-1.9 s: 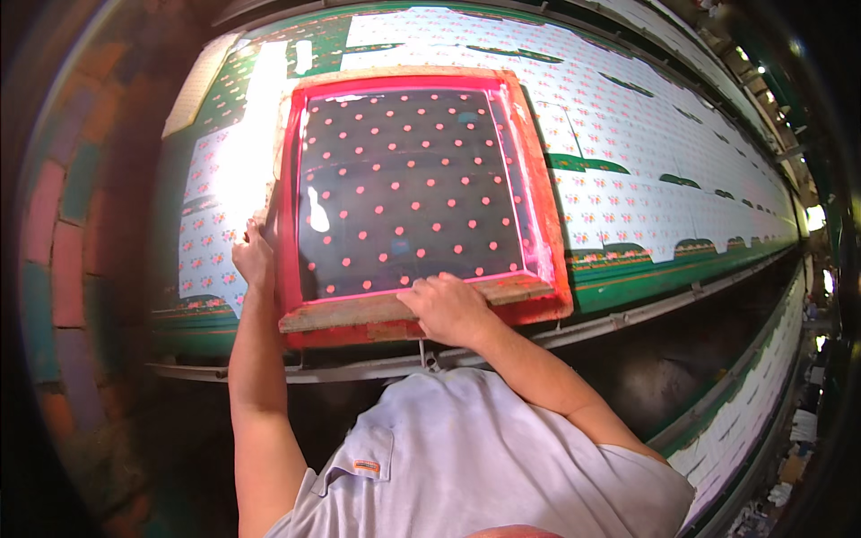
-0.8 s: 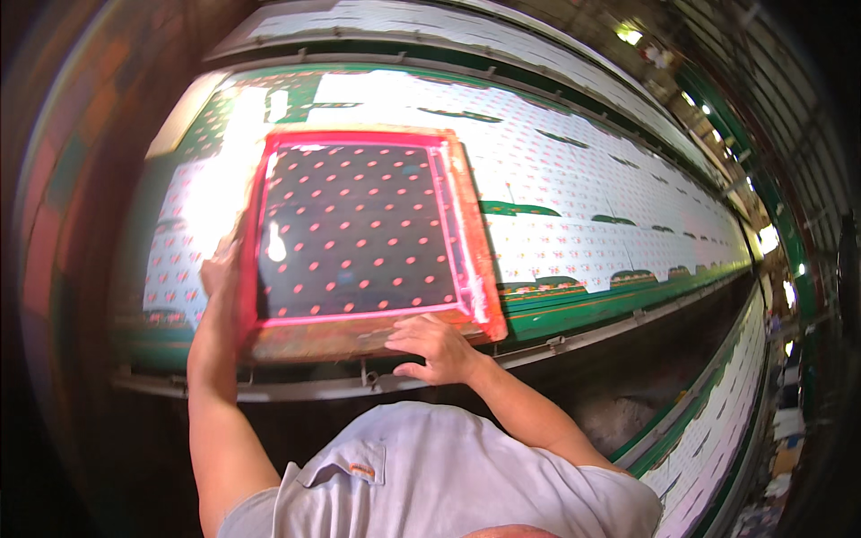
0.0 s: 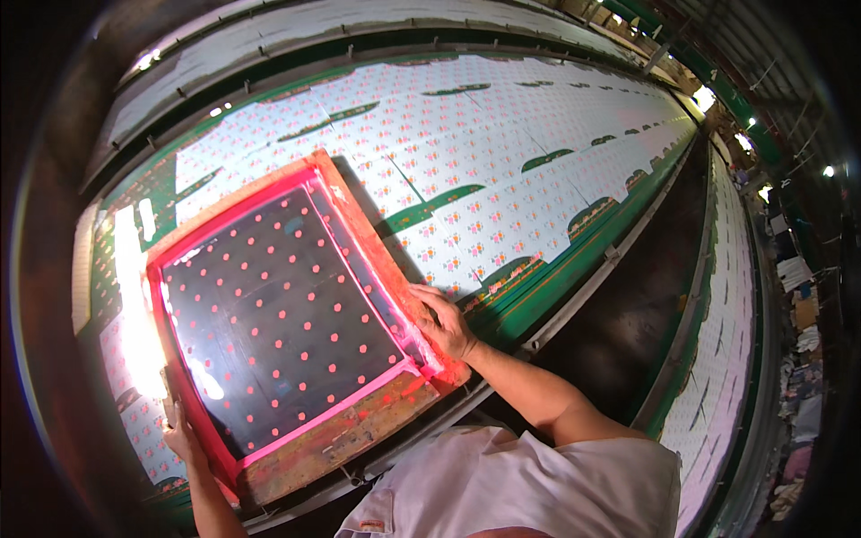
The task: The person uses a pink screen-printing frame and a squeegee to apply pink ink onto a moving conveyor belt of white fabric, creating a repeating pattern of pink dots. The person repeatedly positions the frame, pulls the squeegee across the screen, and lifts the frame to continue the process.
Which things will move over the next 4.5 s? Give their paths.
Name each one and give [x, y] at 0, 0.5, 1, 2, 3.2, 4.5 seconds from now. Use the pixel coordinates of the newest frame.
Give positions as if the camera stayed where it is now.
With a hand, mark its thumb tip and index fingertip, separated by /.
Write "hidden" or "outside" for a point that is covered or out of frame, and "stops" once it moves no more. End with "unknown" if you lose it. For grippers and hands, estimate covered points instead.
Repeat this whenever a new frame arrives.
pink screen-printing frame: [280, 313] [278, 310] [286, 285] [505, 209] [507, 217] [508, 203]
wooden squeegee: [339, 436] [339, 436] [339, 436] [339, 436] [562, 287] [534, 244]
left hand: [177, 402]/[178, 411] [172, 402]/[174, 408] [162, 397]/[171, 400] [449, 269]/[444, 279] [441, 269]/[432, 287] [456, 261]/[434, 270]
right hand: [416, 322]/[411, 291] [460, 284]/[424, 273] [495, 231]/[444, 222] [603, 187]/[586, 186] [601, 270]/[593, 265] [552, 233]/[537, 234]

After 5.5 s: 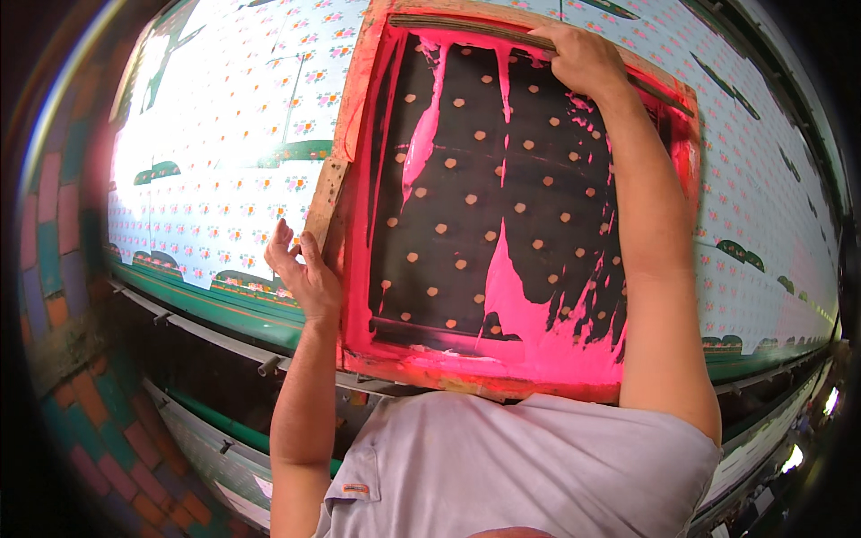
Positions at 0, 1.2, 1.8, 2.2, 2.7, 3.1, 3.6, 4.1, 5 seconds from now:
wooden squeegee: [545, 51] [485, 363] [508, 367] stops
left hand: [305, 233]/[283, 222] [316, 196]/[297, 183] [307, 178]/[287, 172] [305, 173]/[282, 172] [356, 168]/[352, 179] [389, 146]/[370, 149] [418, 129]/[383, 117] [367, 131]/[306, 113] [442, 333]/[344, 332]
right hand: [565, 56]/[536, 33] [486, 370]/[483, 348] [510, 431]/[530, 410] [606, 438]/[628, 423] [600, 432]/[618, 424] [590, 431]/[602, 424] [571, 442]/[574, 433] [576, 455]/[575, 449] [602, 495]/[599, 490]

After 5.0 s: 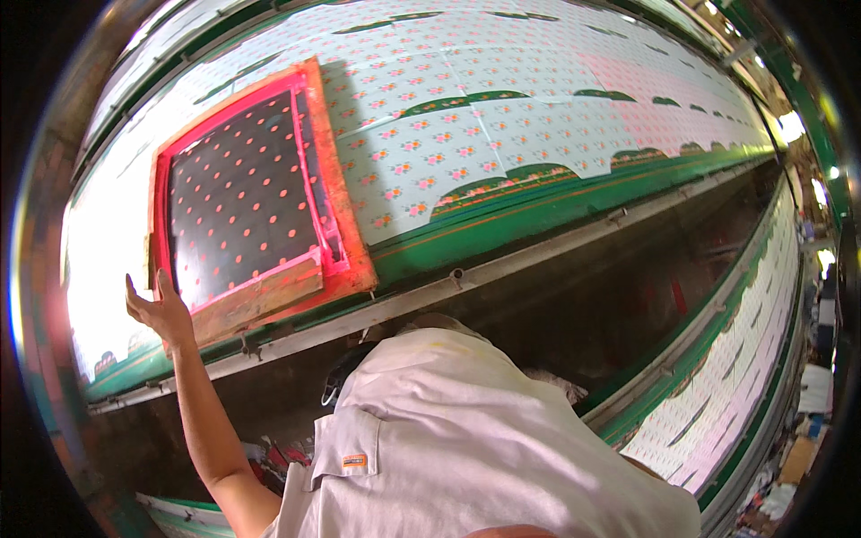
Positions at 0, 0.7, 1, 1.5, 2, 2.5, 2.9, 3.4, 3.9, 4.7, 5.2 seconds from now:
pink screen-printing frame: [245, 199] [245, 199] [243, 203] [260, 210] [257, 202] [258, 202] [258, 205] [272, 191] [275, 193] [263, 202] [262, 195]
left hand: [160, 268]/[127, 274] [136, 308]/[112, 319] [151, 279]/[130, 288] [159, 267]/[161, 277] [160, 267]/[164, 280] [160, 268]/[163, 272] [161, 269]/[163, 270] [176, 270]/[177, 272] [172, 267]/[178, 275] [184, 260]/[195, 267] [153, 269]/[155, 263]
right hand: [533, 439]/[532, 436] [519, 359]/[515, 353] [376, 233]/[366, 206] [367, 193]/[371, 170] [362, 170]/[361, 157] [343, 161]/[340, 143] [337, 159]/[337, 142] [371, 164]/[371, 147] [382, 163]/[371, 154] [396, 189]/[417, 162] [371, 316]/[373, 285]

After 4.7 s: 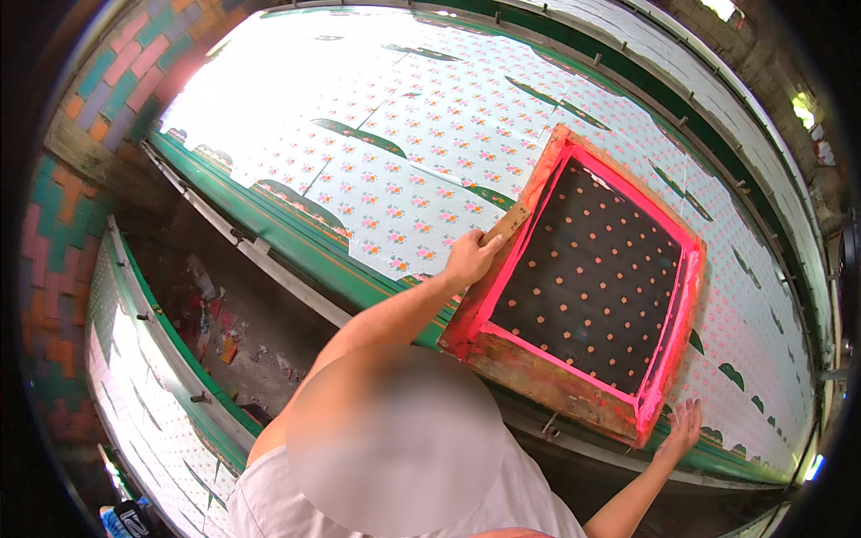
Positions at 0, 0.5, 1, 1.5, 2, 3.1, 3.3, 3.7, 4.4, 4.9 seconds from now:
wooden squeegee: [549, 383] [549, 383] [549, 383] [549, 383] [556, 391] [574, 342] [568, 343] [571, 328] [635, 196] [631, 211]
left hand: [498, 236]/[485, 245] [418, 168]/[425, 166] [413, 175]/[424, 175] [415, 192]/[426, 171] [463, 237]/[459, 235] [485, 234]/[476, 224] [487, 233]/[481, 224] [479, 239]/[469, 225] [468, 249]/[451, 233] [469, 247]/[457, 231]
right hand: [688, 411]/[698, 399] [639, 473]/[653, 459] [621, 476]/[634, 461] [602, 435]/[608, 426] [559, 429]/[563, 409] [590, 357]/[590, 343] [585, 359]/[585, 344] [590, 337]/[583, 325] [649, 204]/[642, 189] [640, 219]/[626, 208]

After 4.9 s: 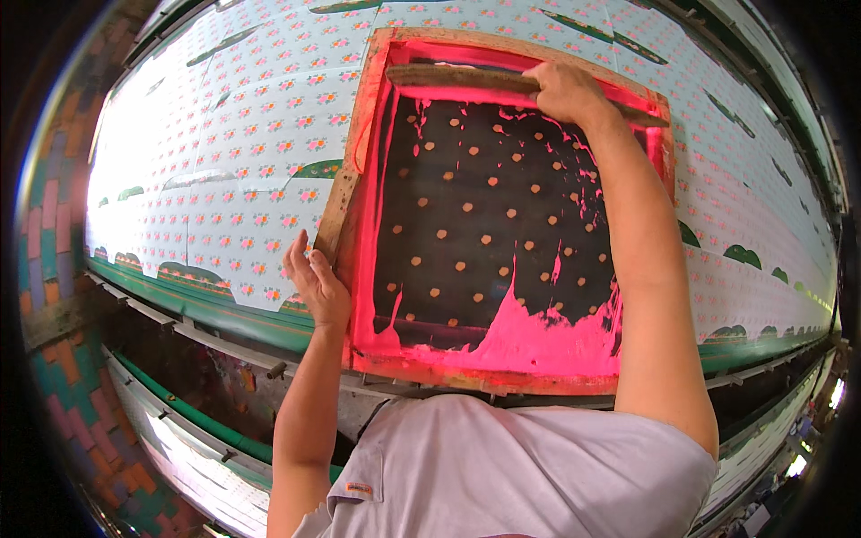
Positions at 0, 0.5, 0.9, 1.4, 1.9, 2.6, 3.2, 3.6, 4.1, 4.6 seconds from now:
pink screen-printing frame: [504, 208] [504, 208] [504, 208] [519, 200] [525, 211] [542, 216] [543, 221] [533, 208] [529, 193] [532, 197]
wooden squeegee: [531, 87] [516, 247] [499, 341] [503, 371] [514, 372] stops
left hand: [313, 251]/[303, 232] [322, 235]/[309, 216] [332, 222]/[312, 206] [332, 210]/[312, 216] [326, 213]/[304, 233] [325, 216]/[313, 237] [335, 216]/[333, 221] [335, 218]/[331, 218] [355, 216]/[351, 221] [355, 214]/[350, 219]
right hand: [547, 95]/[522, 85] [533, 263]/[512, 247] [514, 359]/[496, 339] [530, 403]/[544, 373] [650, 315]/[660, 285] [687, 326]/[680, 289] [685, 324]/[685, 287] [676, 300]/[669, 272] [677, 309]/[672, 280] [674, 311]/[671, 281]

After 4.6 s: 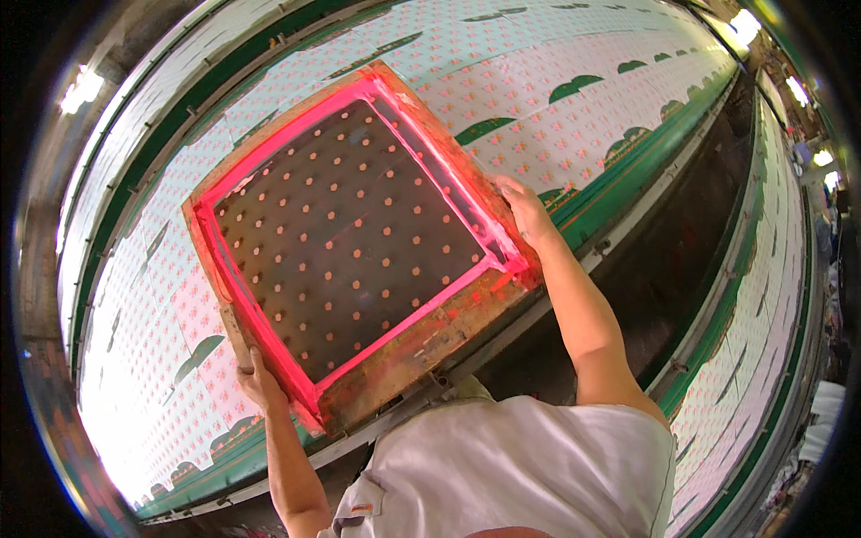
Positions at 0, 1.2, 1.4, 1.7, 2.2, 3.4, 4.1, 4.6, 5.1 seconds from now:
wooden squeegee: [424, 347] [383, 313] [382, 315] [376, 308] [292, 163] [344, 245] [416, 341] stops
left hand: [251, 348]/[254, 358] [253, 336]/[245, 338] [254, 338]/[246, 341] [253, 347]/[238, 355] [255, 359]/[239, 369] [253, 343]/[238, 348] [251, 326]/[234, 335] [252, 330]/[246, 348] [254, 335]/[251, 353]
right hand: [503, 189]/[484, 179] [398, 300]/[387, 294] [396, 303]/[386, 298] [387, 289]/[377, 291] [298, 158]/[284, 156] [359, 238]/[345, 241] [424, 354]/[404, 331] [491, 269]/[480, 243] [496, 185]/[490, 160]

